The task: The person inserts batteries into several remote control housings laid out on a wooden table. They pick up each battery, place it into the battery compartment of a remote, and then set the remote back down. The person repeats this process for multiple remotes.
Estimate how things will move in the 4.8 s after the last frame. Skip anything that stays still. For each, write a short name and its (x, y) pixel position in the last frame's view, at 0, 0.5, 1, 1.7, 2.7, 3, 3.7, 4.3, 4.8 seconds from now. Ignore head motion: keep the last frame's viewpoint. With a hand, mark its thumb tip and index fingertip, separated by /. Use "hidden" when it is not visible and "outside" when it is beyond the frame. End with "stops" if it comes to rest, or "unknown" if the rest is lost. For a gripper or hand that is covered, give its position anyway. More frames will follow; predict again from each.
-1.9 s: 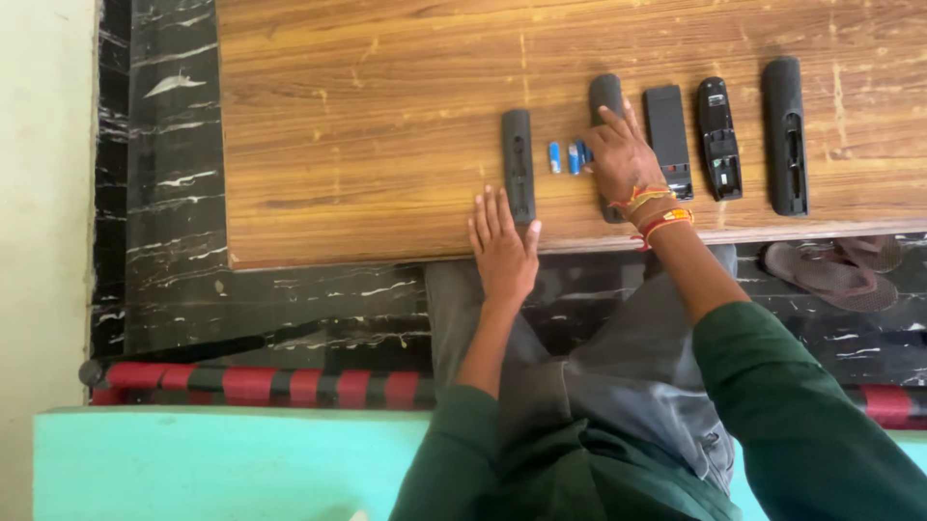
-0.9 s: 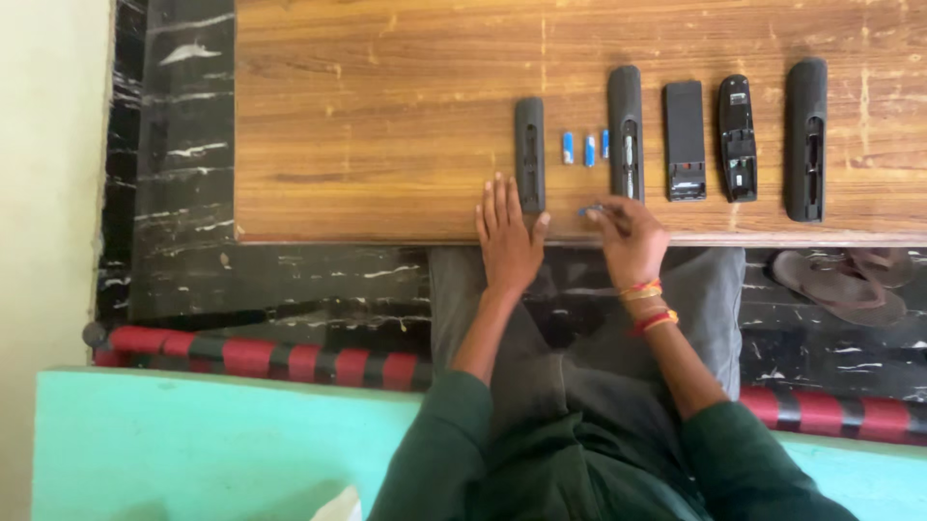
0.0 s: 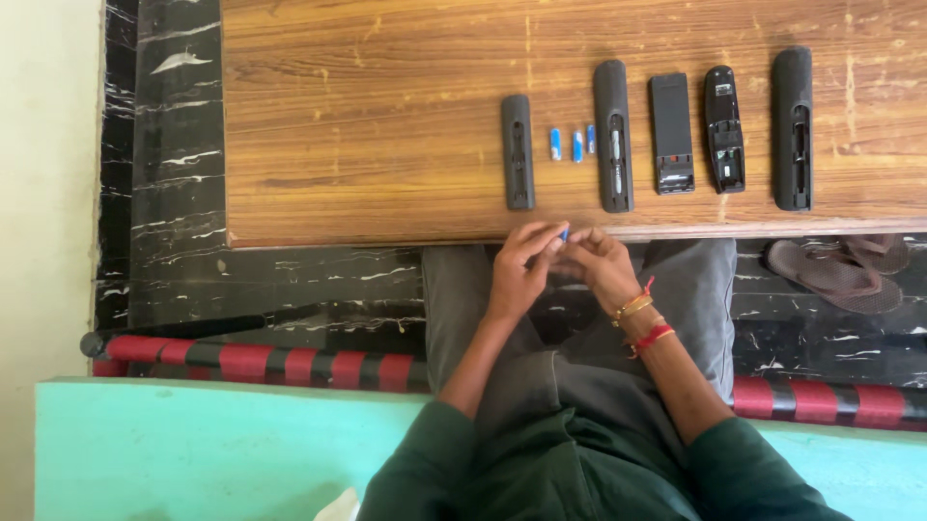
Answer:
blue battery: (563, 236) (579, 202) (578, 215) (564, 225) stops
left hand: (557, 242)/(563, 224) (545, 233)/(537, 209) (545, 233)/(541, 212) (549, 238)/(545, 221) stops
right hand: (570, 244)/(570, 237) (574, 204)/(582, 195) (583, 221)/(582, 200) (578, 232)/(574, 216) stops

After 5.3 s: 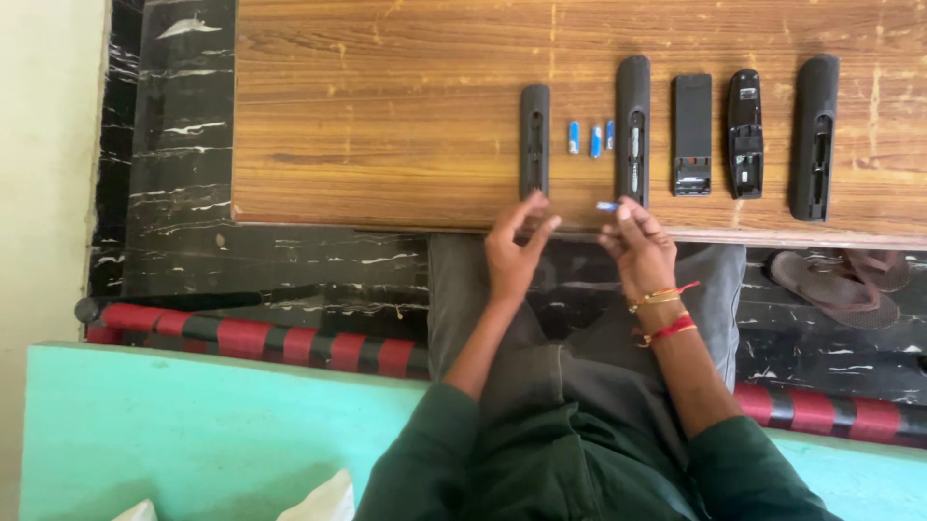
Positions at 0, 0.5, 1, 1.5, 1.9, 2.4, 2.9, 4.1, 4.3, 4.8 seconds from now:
blue battery: (608, 207) (627, 210) (704, 205) (700, 190) (696, 182) stops
left hand: (554, 220)/(538, 192) (543, 215)/(498, 170) stops
right hand: (625, 214)/(622, 202) (644, 217)/(643, 204) (720, 207)/(727, 206) (707, 186)/(716, 183) (676, 187)/(711, 184) (651, 192)/(704, 181) (655, 193)/(701, 183) (651, 195)/(712, 177) stops

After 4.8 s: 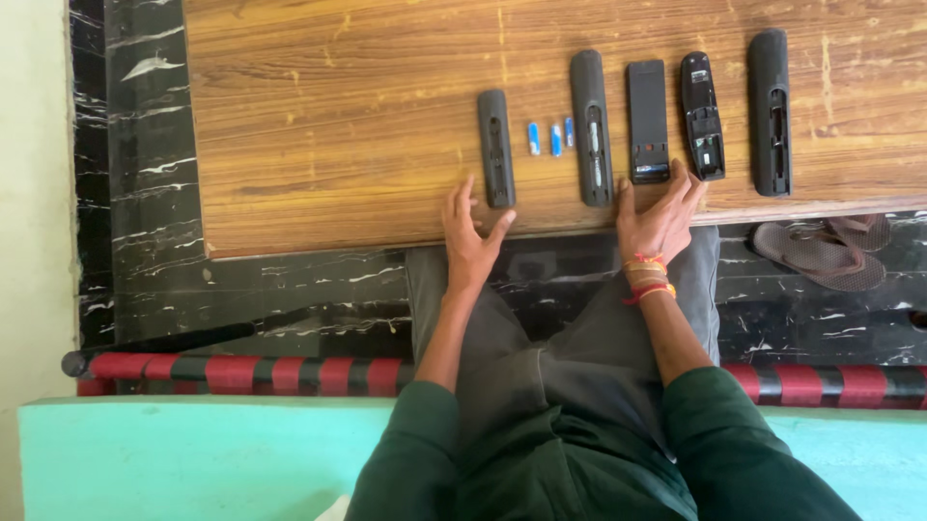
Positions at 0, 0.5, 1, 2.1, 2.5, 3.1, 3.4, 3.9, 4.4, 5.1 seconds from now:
blue battery: (569, 132) (569, 132) (569, 132) (568, 187) (568, 208) (561, 221) (559, 221) (555, 225) (561, 224) (565, 225)
left hand: (513, 214)/(469, 175) (513, 214)/(469, 175) (518, 219)/(470, 176) (524, 223)/(473, 176) (530, 225)/(521, 199) (541, 228)/(544, 217) (541, 227)/(544, 218) (557, 241)/(550, 230) (542, 230)/(545, 218) (548, 233)/(548, 217)
right hand: (623, 184)/(677, 161) (623, 179)/(680, 157) (586, 164)/(594, 138) (563, 194)/(564, 190) (571, 219)/(564, 195) (571, 227)/(572, 205) (575, 222)/(571, 204) (561, 232)/(560, 218) (566, 233)/(568, 215) (565, 234)/(568, 213)

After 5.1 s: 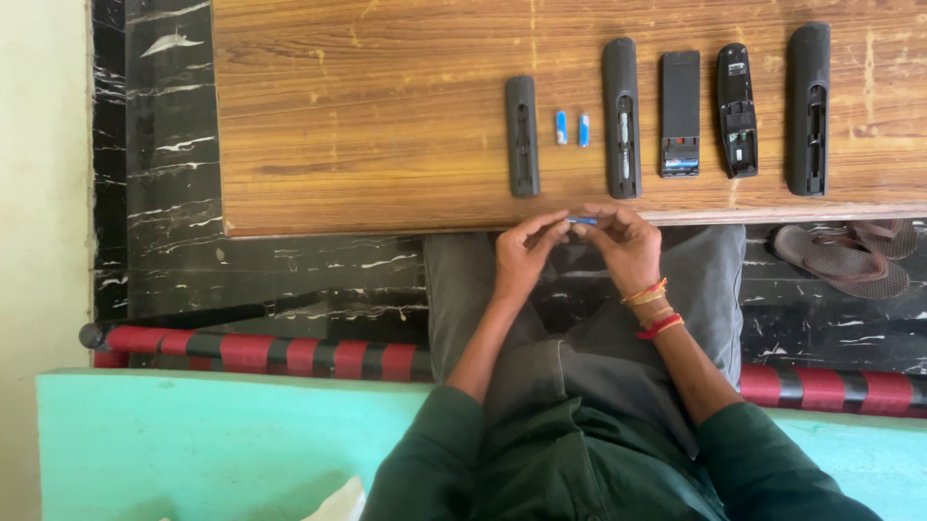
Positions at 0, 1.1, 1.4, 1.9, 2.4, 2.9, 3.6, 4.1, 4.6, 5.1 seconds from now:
blue battery: (582, 220) (570, 214) (573, 215) (593, 207) (638, 194) (699, 167) (682, 171) (671, 174) stops
left hand: (565, 228)/(566, 212) (558, 226)/(557, 207) (558, 227)/(558, 208) (564, 226)/(560, 211) (561, 226)/(551, 204) stops
right hand: (582, 229)/(586, 208) (588, 223)/(589, 206) (581, 222)/(583, 206) (593, 210)/(591, 191) (635, 196)/(645, 186) (699, 168)/(713, 162) (672, 179)/(709, 164) (648, 174)/(699, 158) (646, 171)/(694, 145) (640, 183)/(696, 149)

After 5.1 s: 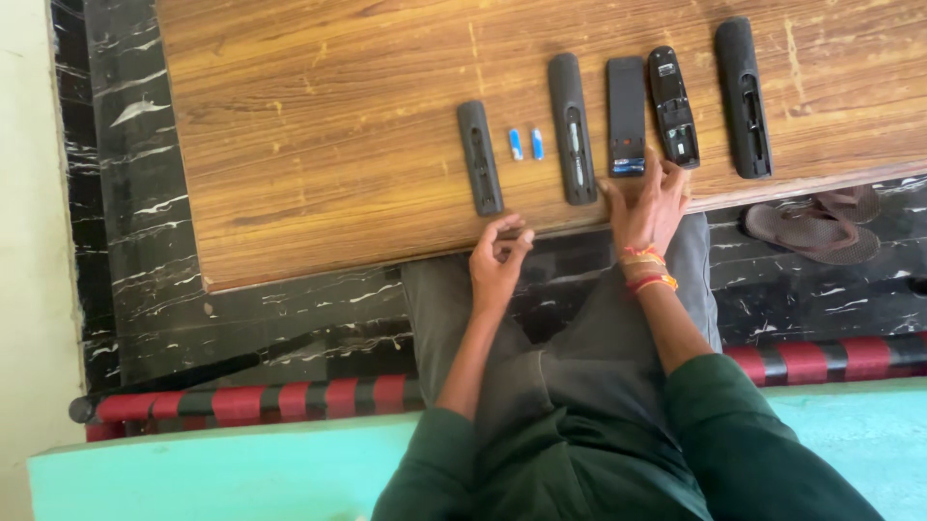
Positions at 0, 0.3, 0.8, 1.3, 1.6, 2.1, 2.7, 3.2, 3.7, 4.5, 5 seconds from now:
left hand: (528, 235)/(517, 218) (526, 235)/(516, 219) (525, 233)/(517, 219) (525, 233)/(517, 219) (525, 232)/(517, 218) (525, 232)/(517, 218) (526, 234)/(516, 219) (529, 234)/(517, 218) (518, 229)/(478, 203) unknown
right hand: (603, 185)/(649, 146) (606, 176)/(624, 151) (612, 178)/(629, 165) (611, 177)/(627, 159) (611, 178)/(628, 161) (609, 176)/(648, 152) (611, 175)/(637, 156) (610, 177)/(625, 156) (609, 177)/(653, 144) stops

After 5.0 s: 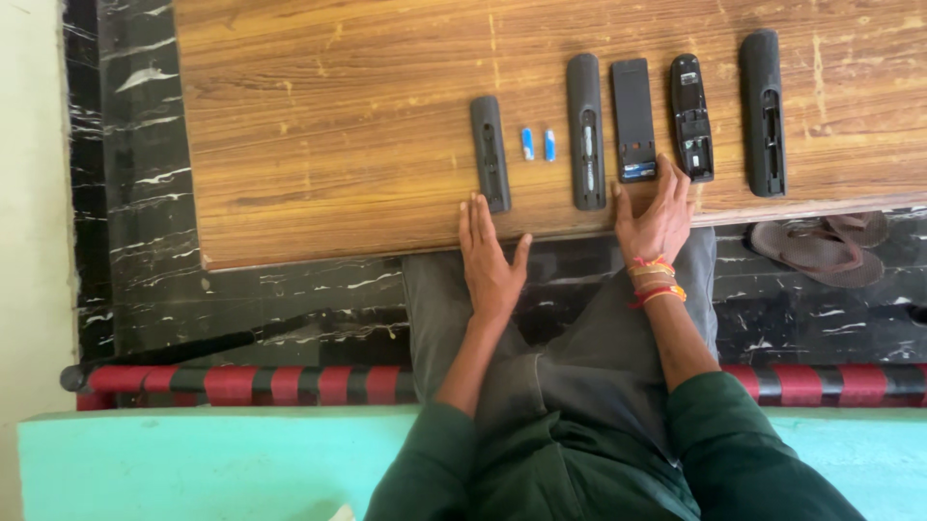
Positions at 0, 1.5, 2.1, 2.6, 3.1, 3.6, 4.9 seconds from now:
left hand: (528, 236)/(477, 197) (520, 218)/(469, 177) (501, 213)/(473, 178) stops

